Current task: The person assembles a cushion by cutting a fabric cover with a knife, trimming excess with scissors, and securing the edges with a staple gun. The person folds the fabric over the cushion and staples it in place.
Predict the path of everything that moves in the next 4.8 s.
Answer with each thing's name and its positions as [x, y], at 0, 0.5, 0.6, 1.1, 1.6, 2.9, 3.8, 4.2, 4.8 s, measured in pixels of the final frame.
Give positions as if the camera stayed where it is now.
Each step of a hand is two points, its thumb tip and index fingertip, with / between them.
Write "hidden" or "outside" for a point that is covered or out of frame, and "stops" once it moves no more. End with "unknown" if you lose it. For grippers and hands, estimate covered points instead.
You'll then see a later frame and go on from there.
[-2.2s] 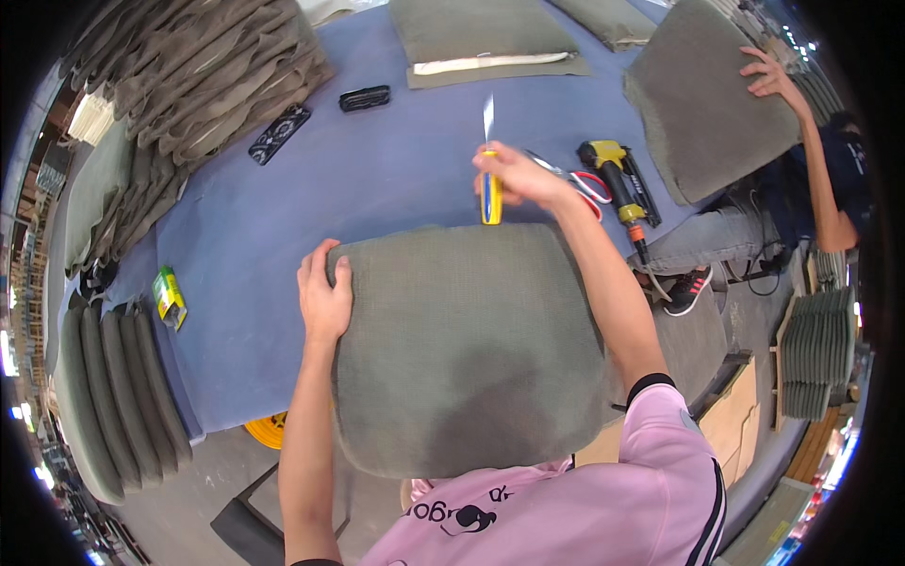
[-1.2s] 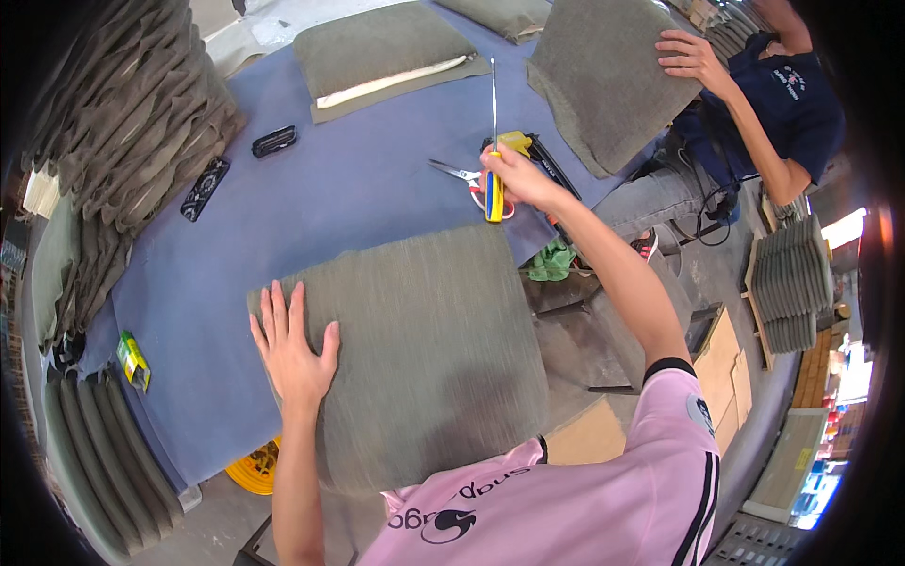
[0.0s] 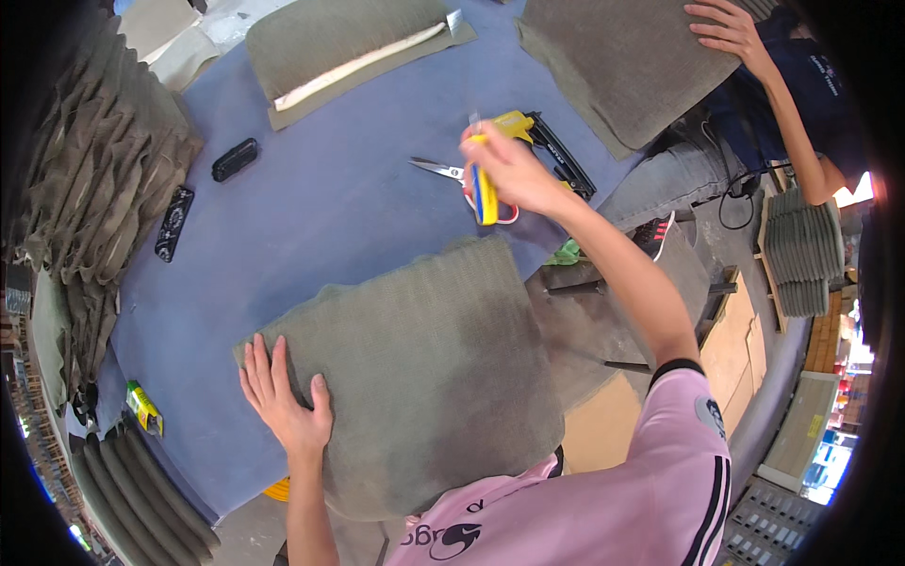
yellow and blue handled screwdriver: [482, 167] [598, 359] [583, 377] [516, 370] [521, 367] [523, 369] [524, 367] [542, 355] [395, 127]
grey-green fabric covered cushion: [410, 379] [404, 407] [406, 409] [356, 405] [341, 413] [350, 417] [346, 428] [350, 428] [355, 404]
left hand: [316, 376]/[280, 341] [407, 348]/[386, 310] [365, 312]/[336, 282] [179, 396]/[181, 386] [212, 412]/[207, 395] [212, 415]/[211, 407] [218, 413]/[210, 406] [206, 413]/[206, 408] [343, 271]/[332, 265]
right hand: [466, 142]/[464, 147] [586, 361]/[586, 359] [575, 388]/[575, 386] [505, 371]/[507, 364] [512, 372]/[515, 370] [512, 369]/[515, 366] [515, 369]/[518, 368] [527, 351]/[527, 345] [378, 120]/[393, 124]

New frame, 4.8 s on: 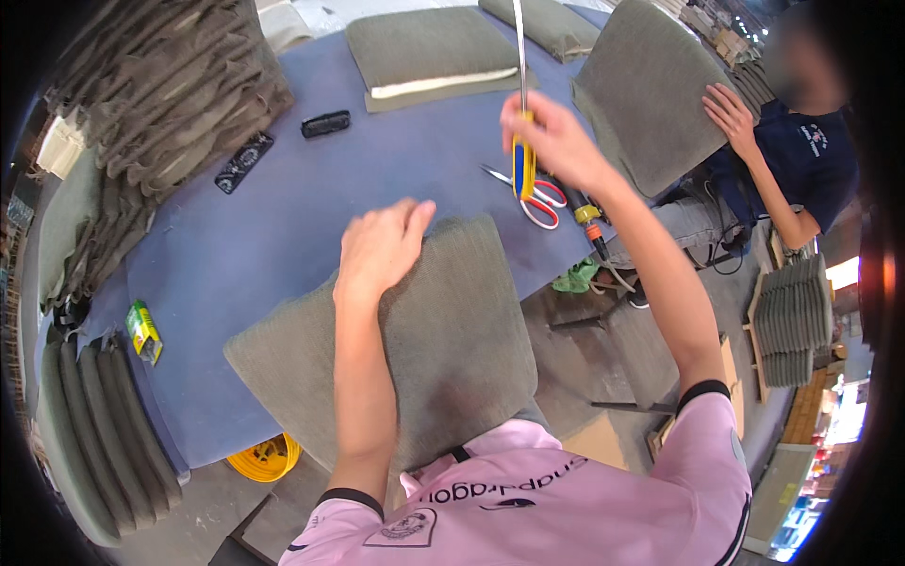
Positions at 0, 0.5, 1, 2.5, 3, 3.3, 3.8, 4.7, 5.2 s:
yellow and blue handled screwdriver: [523, 120] [479, 104] [521, 110] [504, 179] stops
grey-green fabric covered cushion: [403, 347] [401, 341] [353, 368] [379, 352] [345, 310] [267, 372] [219, 421] [67, 467] [67, 467]
left hand: [433, 221]/[415, 220] [461, 269]/[419, 263] [468, 261]/[442, 248] [196, 410]/[191, 393] [243, 478]/[210, 435] outside/[243, 480] outside/[223, 533] [48, 296]/[27, 293] [328, 434]/[297, 416]
right hand: [507, 114]/[510, 122] [465, 88]/[463, 97] [503, 125]/[503, 130] [530, 251]/[528, 216] [553, 283]/[548, 222] [454, 467]/[449, 367] [377, 546]/[292, 517] [407, 341]/[396, 341] [422, 331]/[413, 330]

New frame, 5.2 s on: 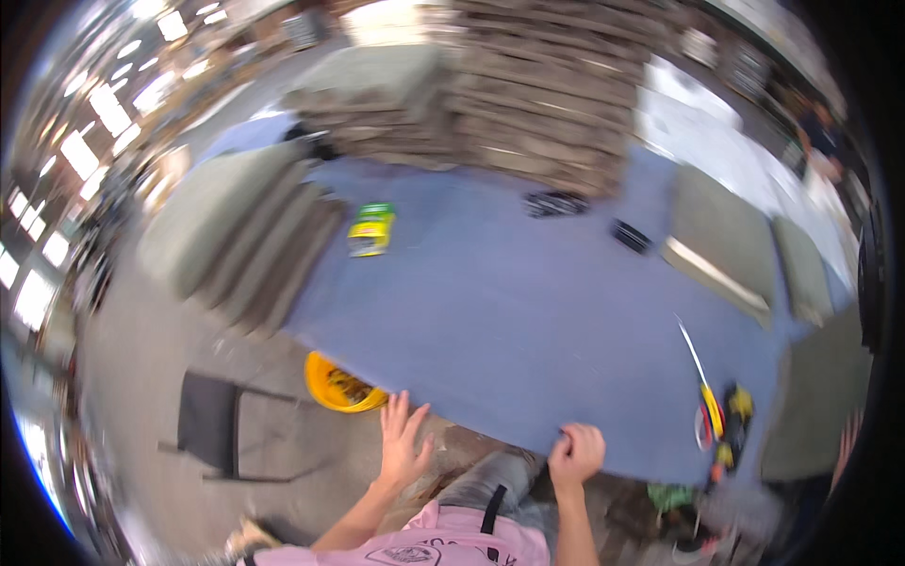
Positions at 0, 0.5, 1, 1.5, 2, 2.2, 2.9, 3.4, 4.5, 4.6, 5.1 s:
yellow and blue handled screwdriver: [704, 386] [704, 386] [704, 386] [704, 386] [704, 386] [704, 386] [704, 386] [664, 409] [686, 415] [683, 408] [597, 324]
grey-green fabric covered cushion: [724, 241] [724, 241] [724, 241] [728, 246] [749, 289] [752, 309] [794, 484] [730, 461] [409, 311] [404, 318] [396, 318]
left hand: [430, 438]/[427, 406] [611, 371]/[619, 358] [648, 213]/[633, 225] [650, 225]/[640, 233] [675, 276]/[663, 284] [662, 273]/[650, 282] [661, 281]/[637, 417] [706, 411]/[814, 268] [312, 168]/[264, 178] [309, 171]/[262, 182] [330, 169]/[280, 169]
right hand: [569, 437]/[566, 432] [664, 420]/[663, 420] [653, 407]/[651, 417] [651, 402]/[648, 417] [655, 404]/[649, 418] [647, 405]/[644, 415] [657, 411]/[699, 398] [650, 420]/[670, 402] [696, 426]/[706, 417] [683, 429]/[693, 421] [599, 342]/[607, 323]

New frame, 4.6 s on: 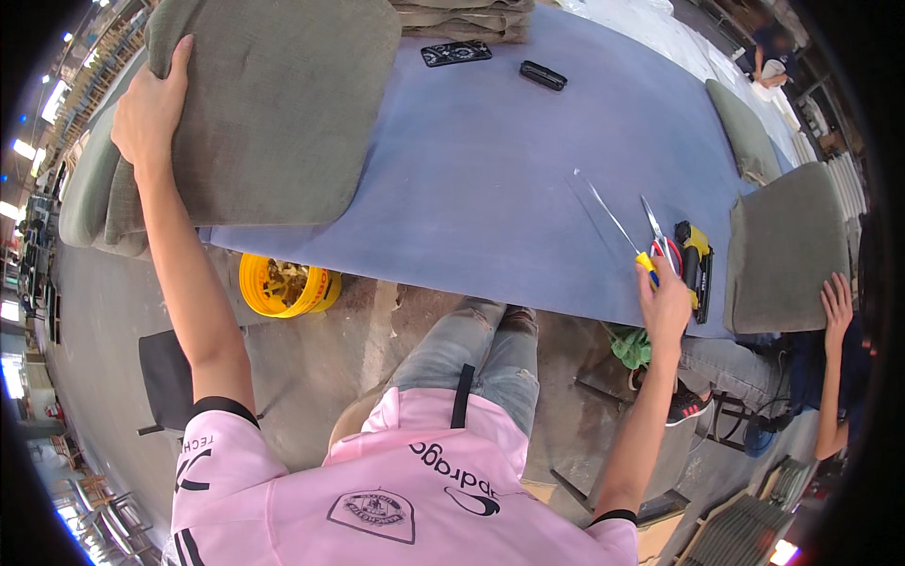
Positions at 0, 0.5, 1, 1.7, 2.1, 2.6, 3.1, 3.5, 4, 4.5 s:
yellow and blue handled screwdriver: [636, 252] [522, 159] [549, 279] [573, 389] [606, 367] [594, 370] [594, 363] [593, 368] [614, 398] [619, 409]
grey-green fabric covered cushion: [269, 113] [266, 106] [264, 128] [293, 82] [319, 67] [384, 55] [493, 173] [637, 298] [620, 243] [535, 295]
left hand: [193, 41]/[155, 75] [211, 30]/[171, 56] [192, 48]/[152, 72] [201, 32]/[152, 43] [232, 6]/[185, 10] outside [272, 108]/[259, 22] [351, 152]/[321, 58] [561, 19]/outside [592, 189]/[567, 177]
right hand: [640, 270]/[650, 263] [527, 172]/[534, 154] [552, 303]/[562, 274] [592, 381]/[582, 374] [594, 376]/[584, 362] [588, 378]/[570, 369] [583, 365]/[568, 357] [579, 365]/[566, 357] [603, 396]/[590, 385] [591, 425]/[598, 408]

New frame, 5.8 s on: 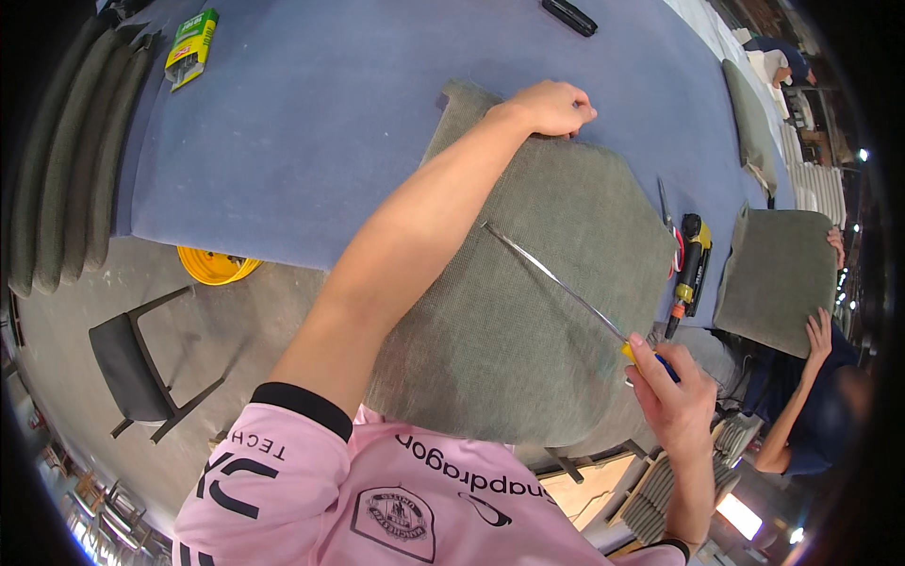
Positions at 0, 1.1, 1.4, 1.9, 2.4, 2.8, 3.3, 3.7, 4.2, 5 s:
yellow and blue handled screwdriver: [601, 320] [593, 322] [580, 320] [590, 320] [562, 342] [579, 330] [524, 364] [627, 394] [631, 406] [612, 388]
left hand: [593, 115]/[583, 119] [596, 117]/[587, 123] [592, 111]/[583, 116] [592, 112]/[583, 118] [593, 112]/[584, 118] [592, 113]/[583, 117] [591, 110]/[581, 113] [577, 107]/[571, 113] [577, 105]/[569, 112] [585, 112]/[579, 116]
right hand: [633, 377]/[634, 340] [614, 365]/[617, 333] [595, 364]/[604, 329] [610, 365]/[617, 329] [584, 383]/[579, 366] [590, 370]/[602, 360] [550, 390]/[527, 423] [633, 410]/[616, 395] [633, 423]/[614, 415] [613, 438]/[633, 413]

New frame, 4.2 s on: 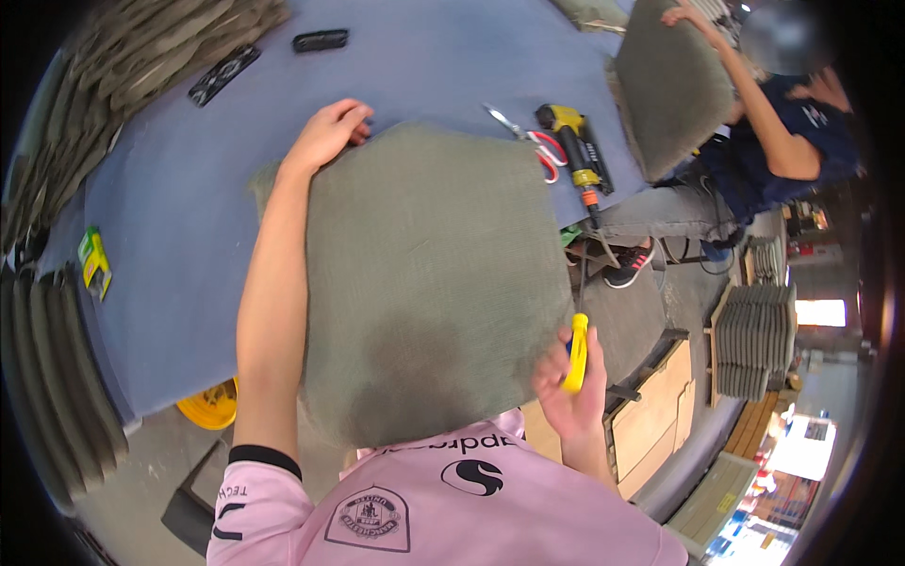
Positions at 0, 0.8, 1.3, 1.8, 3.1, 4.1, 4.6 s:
yellow and blue handled screwdriver: [580, 320] [553, 313] [571, 284] [527, 322] [517, 334] [551, 350] [535, 356]
left hand: [364, 109]/[369, 116] [373, 108]/[379, 113] [374, 108]/[379, 114] [377, 109]/[379, 114] [432, 152]/[427, 147] [272, 243]/[266, 212] [443, 136]/[416, 148]
right hand: [594, 333]/[566, 338] [589, 358]/[586, 324] [624, 316]/[604, 284] [554, 346]/[545, 342] [535, 360]/[509, 380] [532, 380]/[520, 377] [558, 381]/[538, 384]

